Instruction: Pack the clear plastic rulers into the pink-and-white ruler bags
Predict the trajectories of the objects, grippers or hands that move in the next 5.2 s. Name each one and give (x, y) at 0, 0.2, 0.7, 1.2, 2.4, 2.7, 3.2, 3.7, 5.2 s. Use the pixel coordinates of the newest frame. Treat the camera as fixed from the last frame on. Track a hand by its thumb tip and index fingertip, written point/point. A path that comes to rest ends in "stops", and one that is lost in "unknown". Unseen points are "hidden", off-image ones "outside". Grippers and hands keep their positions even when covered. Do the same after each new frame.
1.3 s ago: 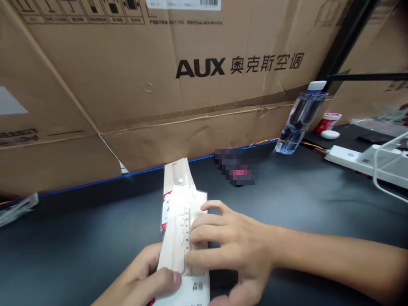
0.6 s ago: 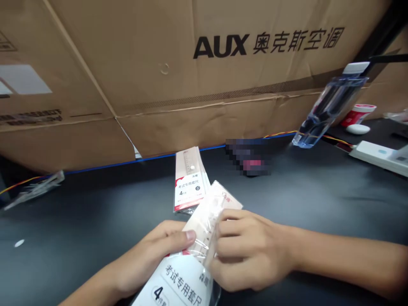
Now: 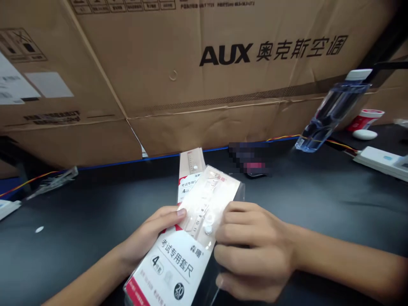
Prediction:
pink-and-white ruler bag: (188, 242) (187, 231) (192, 229) (190, 227) (149, 186) (152, 186) (154, 193) stops
pink-and-white ruler bag: (191, 170) (191, 170) (191, 170) (191, 170) (191, 170) (191, 170) (191, 170) (187, 180) (194, 220)
clear plastic stencil ruler: (203, 208) (193, 192) (195, 188) (207, 185) (221, 173) stops
clear plastic stencil ruler: hidden hidden hidden hidden (189, 164) (189, 164) (189, 164) (192, 164) (214, 188)
left hand: (190, 210)/(190, 225) (184, 201)/(190, 209) (196, 202)/(206, 206) (197, 212)/(207, 209) (151, 190)/(153, 178) (154, 190)/(155, 176) (185, 210)/(187, 189) (183, 208)/(189, 206) (170, 254)/(193, 204)
right hand: (222, 280)/(221, 262) (221, 249)/(209, 233) (227, 217)/(201, 202) (216, 201)/(220, 201) (225, 191)/(223, 183) (223, 196)/(216, 182) (219, 228)/(200, 210) (219, 222)/(201, 202) (217, 227)/(207, 217)

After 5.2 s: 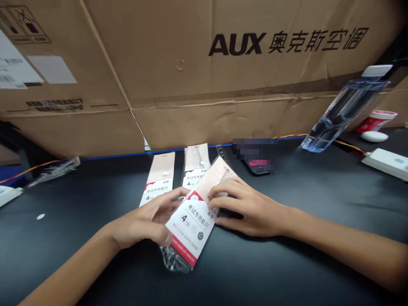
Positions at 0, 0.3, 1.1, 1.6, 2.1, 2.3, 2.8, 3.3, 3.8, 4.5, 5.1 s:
pink-and-white ruler bag: (199, 212) (202, 228) (199, 245) (199, 244) (195, 239) (197, 239) (189, 226) (182, 216) (186, 218) (188, 220) (194, 216)
clear plastic stencil ruler: (219, 183) (231, 192) (237, 210) (233, 213) (230, 201) (235, 202) (214, 191) (206, 185) (207, 188) (210, 188) (203, 181)
left hand: (173, 246)/(197, 198) (169, 271)/(204, 223) (200, 257)/(219, 218) (197, 252)/(216, 212) (197, 243)/(211, 205) (199, 243)/(210, 205) (192, 220)/(204, 193) (184, 191)/(194, 184) (189, 194)/(196, 188) (190, 198)/(196, 192) (191, 199)/(197, 189)
right hand: (220, 222)/(211, 211) (222, 240)/(222, 244) (225, 252)/(224, 262) (222, 256)/(229, 267) (216, 245)/(219, 241) (221, 244)/(221, 246) (219, 233)/(219, 232) (220, 232)/(206, 221) (223, 229)/(206, 222) (222, 234)/(201, 222) (223, 231)/(201, 219)

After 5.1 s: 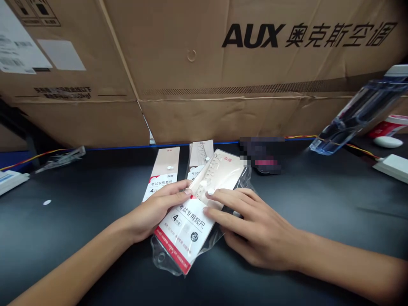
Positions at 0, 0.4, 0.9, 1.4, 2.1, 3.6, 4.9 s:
pink-and-white ruler bag: (199, 211) (203, 219) (150, 149) (158, 165) (163, 172) (161, 175) (154, 173)
ruler bag with brown stripe: (200, 156) (200, 156) (200, 156) (200, 156) (200, 156) (200, 156) (196, 172)
clear plastic stencil ruler: (209, 177) (230, 185) (230, 221) (230, 226) (239, 220) (230, 176) (214, 163)
left hand: (196, 194)/(202, 185) (203, 209)/(210, 191) (149, 152)/(151, 145) (160, 165)/(156, 153) (162, 170)/(158, 159) (166, 176)/(167, 169) (196, 201)/(203, 202)
right hand: (228, 227)/(206, 214) (226, 222)/(210, 210) (229, 217)/(213, 215) (227, 221)/(213, 221) (240, 212)/(220, 221) (234, 198)/(223, 179) (224, 210)/(208, 195)

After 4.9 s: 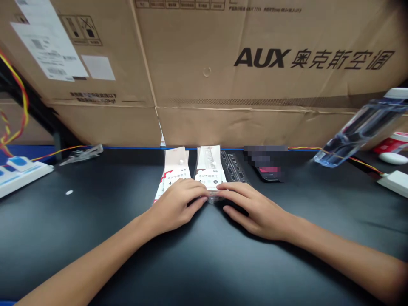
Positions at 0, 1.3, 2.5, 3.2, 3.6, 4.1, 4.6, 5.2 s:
ruler bag with brown stripe: (209, 172) (236, 238) (210, 224) (206, 212) (206, 204) (204, 207) (204, 210) (181, 194)
clear plastic stencil ruler: (210, 158) (242, 205) (227, 192) (218, 183) (218, 177) (218, 180) (218, 181) (238, 225)
left hand: (205, 200)/(211, 201) (227, 222)/(220, 215) (216, 199)/(214, 198) (206, 190)/(204, 188) (202, 186)/(200, 185) (201, 186)/(200, 186) (203, 187)/(201, 188) (185, 175)/(184, 166)
right hand: (230, 211)/(216, 195) (236, 220)/(239, 229) (219, 240)/(233, 230) (225, 230)/(225, 219) (233, 219)/(224, 203) (232, 218)/(218, 206) (232, 218)/(216, 199) (239, 207)/(236, 211)

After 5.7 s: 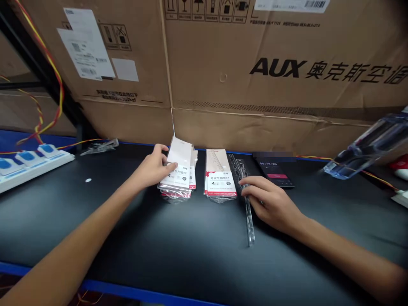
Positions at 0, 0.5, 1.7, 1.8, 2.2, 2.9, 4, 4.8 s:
ruler bag with brown stripe: (178, 167) (181, 172) (186, 161) stops
pink-and-white ruler bag: (219, 174) (219, 174) (219, 174) (219, 174) (218, 176) (204, 153) (231, 228) (215, 196)
clear plastic stencil ruler: (247, 204) (245, 193) (241, 174) (244, 173) (244, 173) (244, 173) hidden hidden
clear plastic stencil ruler: (218, 162) (218, 162) (218, 162) (218, 162) (216, 162) hidden (248, 192) (231, 174)
left hand: (180, 164)/(171, 153) (184, 168)/(176, 164) (206, 192)/(207, 169) (212, 199)/(216, 175) (213, 202)/(215, 196) (190, 156)/(191, 162) (230, 216)/(218, 204) (211, 181)/(211, 171)
right hand: (251, 194)/(244, 198) (254, 186)/(244, 184) (245, 190)/(240, 183) (245, 190)/(238, 182) (244, 190)/(241, 186) (242, 193)/(238, 172) (246, 227)/(242, 232) (243, 216)/(232, 207)

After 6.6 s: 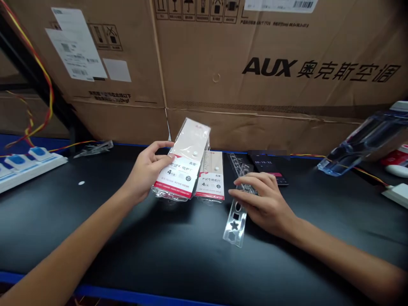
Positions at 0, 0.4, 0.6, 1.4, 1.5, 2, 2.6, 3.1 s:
pink-and-white ruler bag: (184, 160) (182, 171) (183, 171) (182, 167) (182, 168) (182, 168) (177, 169) (177, 169)
pink-and-white ruler bag: (211, 177) (211, 177) (211, 177) (211, 177) (211, 177) (211, 177) (214, 179) (212, 191)
clear plastic stencil ruler: (238, 208) (247, 191) (244, 186) (244, 180) (244, 180) (242, 172) stops
left hand: (180, 158)/(177, 148) (172, 173)/(181, 160) (180, 170)/(187, 164) (187, 183)/(184, 157) (188, 183)/(182, 154) (195, 183)/(193, 167) (212, 210)/(211, 199) (211, 226)/(207, 226)
right hand: (244, 195)/(232, 194) (251, 186)/(232, 182) (253, 190)/(231, 180) (242, 189)/(232, 181) (243, 187)/(233, 183) (235, 199)/(223, 182) (231, 208)/(218, 207) (236, 205)/(216, 201)

